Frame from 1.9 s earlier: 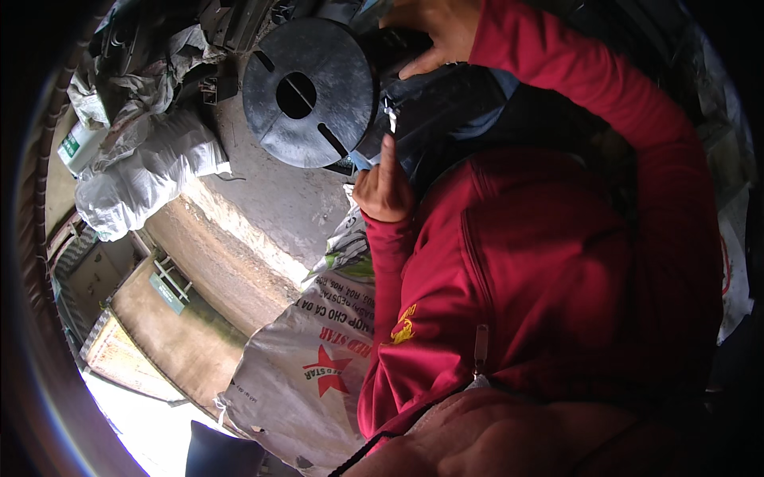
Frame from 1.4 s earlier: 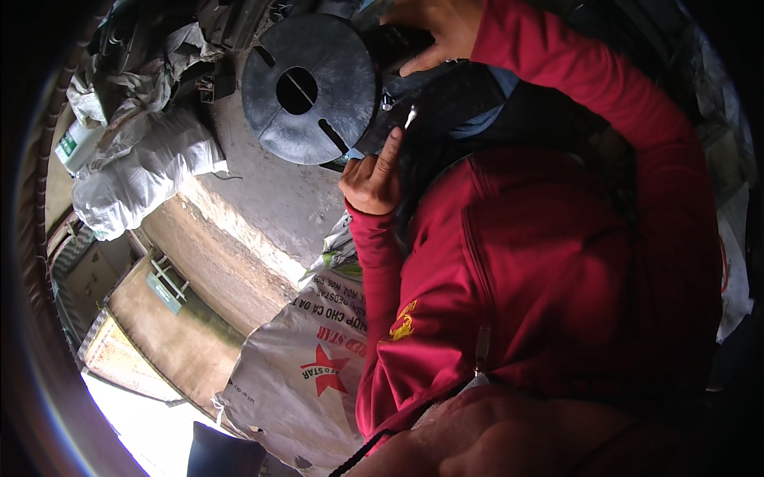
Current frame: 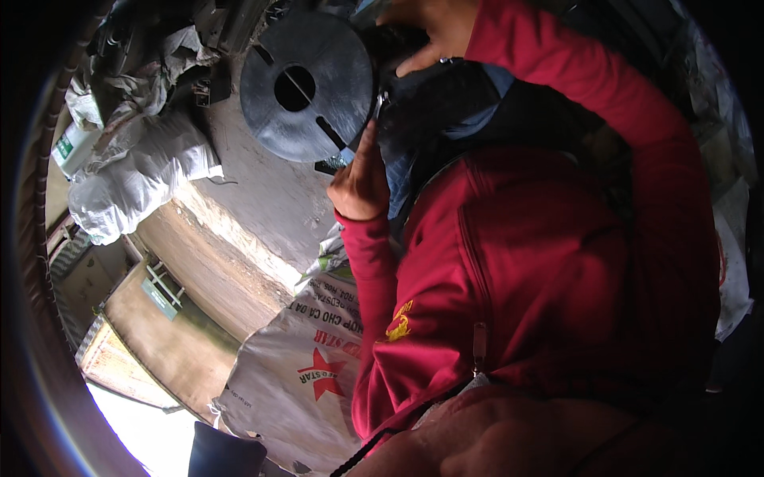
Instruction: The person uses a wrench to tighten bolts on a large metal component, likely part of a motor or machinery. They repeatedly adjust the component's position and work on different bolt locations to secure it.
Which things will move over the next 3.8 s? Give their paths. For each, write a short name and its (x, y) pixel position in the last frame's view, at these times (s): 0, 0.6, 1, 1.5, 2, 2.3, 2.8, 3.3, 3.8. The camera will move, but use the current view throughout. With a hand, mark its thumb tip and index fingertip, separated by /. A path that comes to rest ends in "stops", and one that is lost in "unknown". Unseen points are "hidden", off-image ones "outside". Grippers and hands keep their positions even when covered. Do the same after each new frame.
black housing with round slotted flange: (361, 85) (358, 90) (359, 90) (358, 89) (355, 94) (354, 90) (359, 82) (375, 73) (378, 70)
silver combination wrench: (378, 107) (377, 149) (383, 149) (377, 143) (381, 161) (364, 123) (371, 110) (390, 110) (382, 104)
left hand: (362, 156)/(356, 133) (368, 130)/(364, 108) (375, 116)/(372, 105) (375, 112)/(366, 102) (396, 184)/(388, 162) (376, 167)/(354, 139) (377, 158)/(362, 129) (395, 148)/(377, 120) (394, 148)/(374, 118)
right hand: (403, 73)/(395, 30) (401, 75)/(393, 31) (403, 72)/(384, 27) (389, 106)/(379, 95) (385, 106)/(382, 97) (385, 104)/(383, 95) (388, 102)/(387, 92) (404, 95)/(401, 82) (404, 90)/(403, 81)

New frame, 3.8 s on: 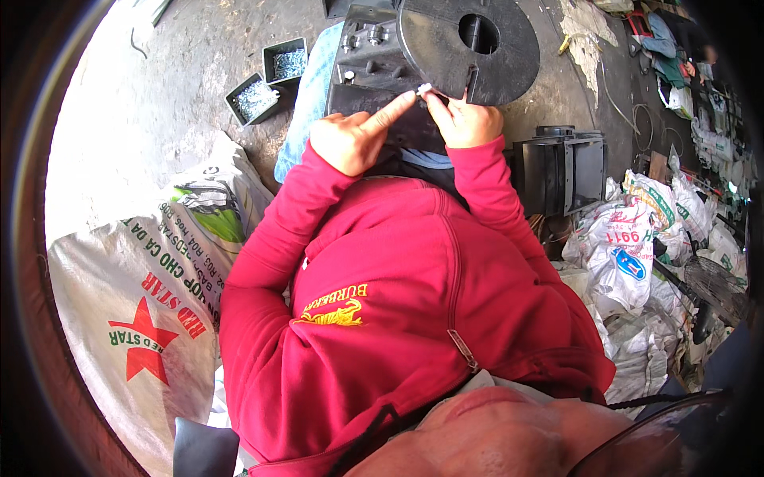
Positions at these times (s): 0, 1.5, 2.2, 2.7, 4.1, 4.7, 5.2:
silver combination wrench: (420, 92) (408, 97) (416, 94) (377, 85) (401, 86) (397, 83) (412, 86)
left hand: (379, 129)/(411, 95) (376, 126)/(396, 91) (375, 119)/(407, 94) (363, 111)/(388, 83) (364, 116)/(394, 86) (369, 115)/(393, 83) (369, 111)/(400, 84)
right hand: (428, 98)/(435, 93) (493, 90)/(510, 54) (463, 90)/(473, 47) (453, 89)/(468, 61) unknown

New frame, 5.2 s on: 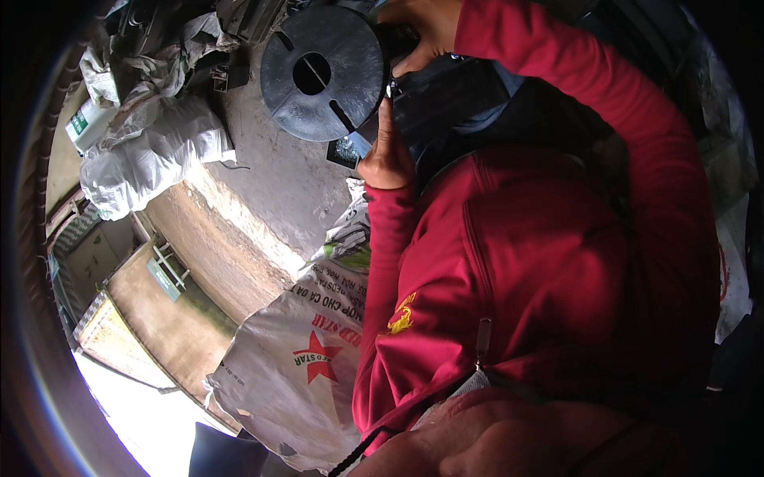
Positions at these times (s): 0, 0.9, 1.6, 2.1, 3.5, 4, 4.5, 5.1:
black housing with round slotted flange: (372, 74) (369, 78) (379, 71) (378, 68) (398, 45) (396, 50) (395, 59) (408, 55)
silver combination wrench: (389, 92) hidden (398, 96) (426, 120) (387, 115) (389, 121) (325, 131) (337, 114)
handful of silver bolts: hidden hidden hidden hidden hidden hidden (510, 7) (492, 53)
left hand: (382, 135)/(373, 106) (385, 132)/(375, 102) (398, 131)/(389, 103) (417, 139)/(408, 126) (407, 81)/(414, 90) (400, 92)/(416, 91) (374, 140)/(303, 98) (372, 127)/(326, 79)
right hand: (405, 71)/(392, 31) (406, 66)/(374, 25) (421, 58)/(394, 21) (417, 60)/(393, 19) (409, 14)/(403, 2) (404, 25)/(382, 6) (510, 57)/outside (487, 48)/(450, 7)

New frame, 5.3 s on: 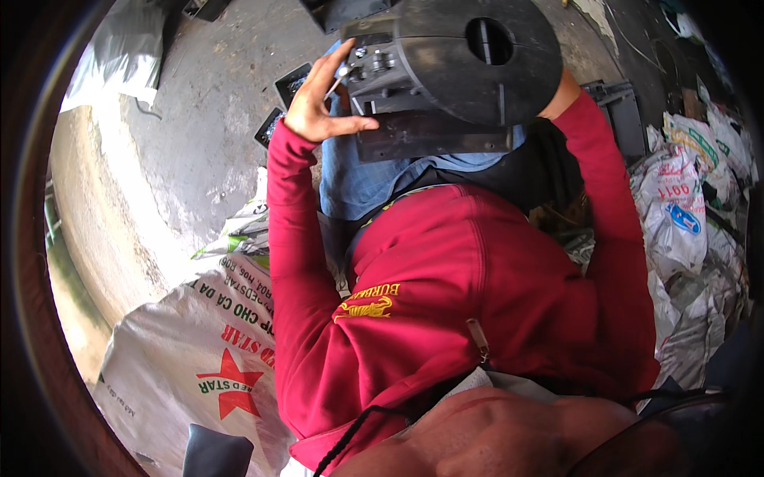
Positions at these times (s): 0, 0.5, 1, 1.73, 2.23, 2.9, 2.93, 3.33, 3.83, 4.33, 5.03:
silver combination wrench: (333, 87) (241, 124) (254, 132) (263, 139) (385, 182) (359, 168) (350, 165) (345, 143) (345, 142) (334, 126) (360, 136)
handful of silver bolts: (515, 126) (485, 158) (447, 164) (443, 159) hidden hidden hidden hidden hidden hidden hidden
single silver bolt: hidden hidden hidden (430, 153) (392, 151) (384, 147) (383, 147) (371, 146) (369, 146) (359, 111) hidden
left hand: (369, 125)/(345, 46) (250, 116)/(244, 96) (288, 140)/(281, 143) (274, 130)/(274, 139) (394, 177)/(398, 160) (375, 160)/(372, 153) (368, 155)/(366, 151) (363, 141)/(363, 139) (360, 142)/(356, 135) (361, 114)/(342, 110) (367, 121)/(363, 108)
right hand: (513, 107)/(514, 60) (496, 144)/(447, 132) (441, 155)/(418, 153) (434, 139)/(416, 140) (405, 140)/(399, 144) (393, 141)/(385, 145) (393, 136)/(384, 140) (384, 113)/(376, 118) (398, 98)/(402, 124) (390, 101)/(401, 122) (385, 105)/(397, 123)

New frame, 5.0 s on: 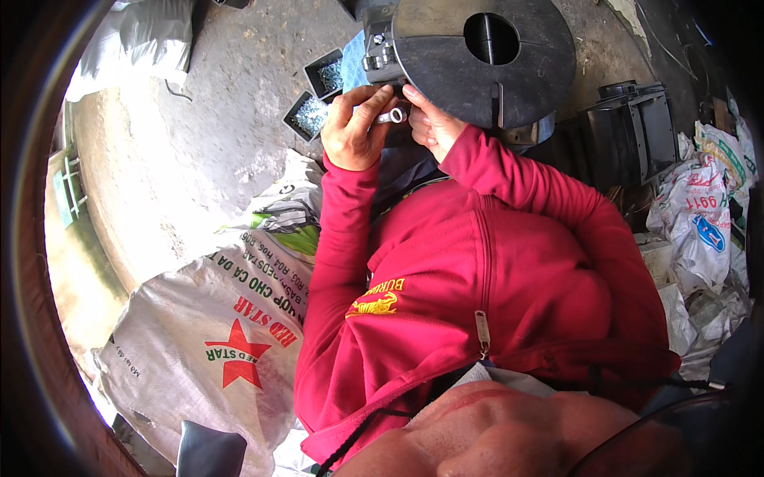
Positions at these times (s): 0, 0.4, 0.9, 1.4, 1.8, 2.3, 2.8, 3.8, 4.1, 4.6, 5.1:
black housing with round slotted flange: (466, 69) (464, 70) (461, 69) (463, 67) (468, 68) (473, 62) (470, 65) (455, 62) (447, 62) (444, 58) (473, 67)
silver combination wrench: (382, 118) (379, 114) (388, 110) (373, 124) (375, 105) (390, 104) (379, 114) (363, 118) (357, 121) (358, 122) (380, 107)
left hand: (390, 105)/(385, 91) (391, 99)/(377, 90) (391, 98)/(381, 88) (390, 102)/(377, 90) (387, 100)/(373, 87) (395, 100)/(381, 85) (391, 102)/(378, 87) (372, 108)/(367, 87) (371, 104)/(361, 89) (373, 107)/(368, 85) (391, 106)/(384, 87)
right hand: (408, 89)/(420, 108) (407, 89)/(419, 109) (412, 90)/(410, 105) (408, 89)/(418, 106) (410, 88)/(420, 104) (415, 85)/(420, 102) (414, 88)/(418, 104) (423, 107)/(421, 110) (412, 107)/(411, 111) (401, 110)/(400, 115) (417, 88)/(421, 103)

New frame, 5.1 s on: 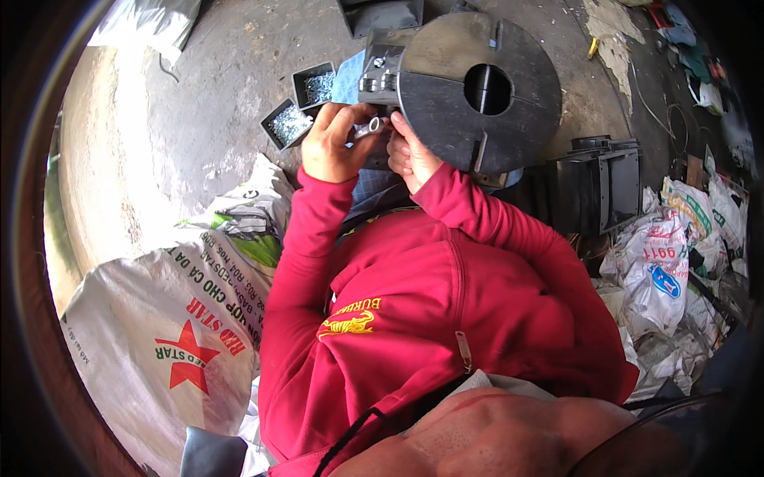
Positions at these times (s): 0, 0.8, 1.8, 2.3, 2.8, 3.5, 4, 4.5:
black housing with round slotted flange: (457, 107) (467, 96) (455, 98) (457, 98) (459, 100) (459, 97) (457, 98) (463, 93)
silver combination wrench: (361, 131) (366, 124) (314, 211) (376, 173) (398, 158) (381, 166) (400, 161) (372, 130)
left hand: (371, 132)/(369, 113) (378, 124)/(368, 109) (347, 226)/(349, 188) (376, 184)/(372, 170) (395, 165)/(386, 157) (370, 154)/(379, 155) (389, 146)/(405, 149) (369, 138)/(380, 140)
right hand: (399, 118)/(399, 133) (405, 109)/(391, 127) (403, 109)/(416, 140) (402, 109)/(411, 140) (402, 105)/(407, 140) (401, 111)/(396, 134) (401, 113)/(397, 146) (415, 109)/(381, 126)

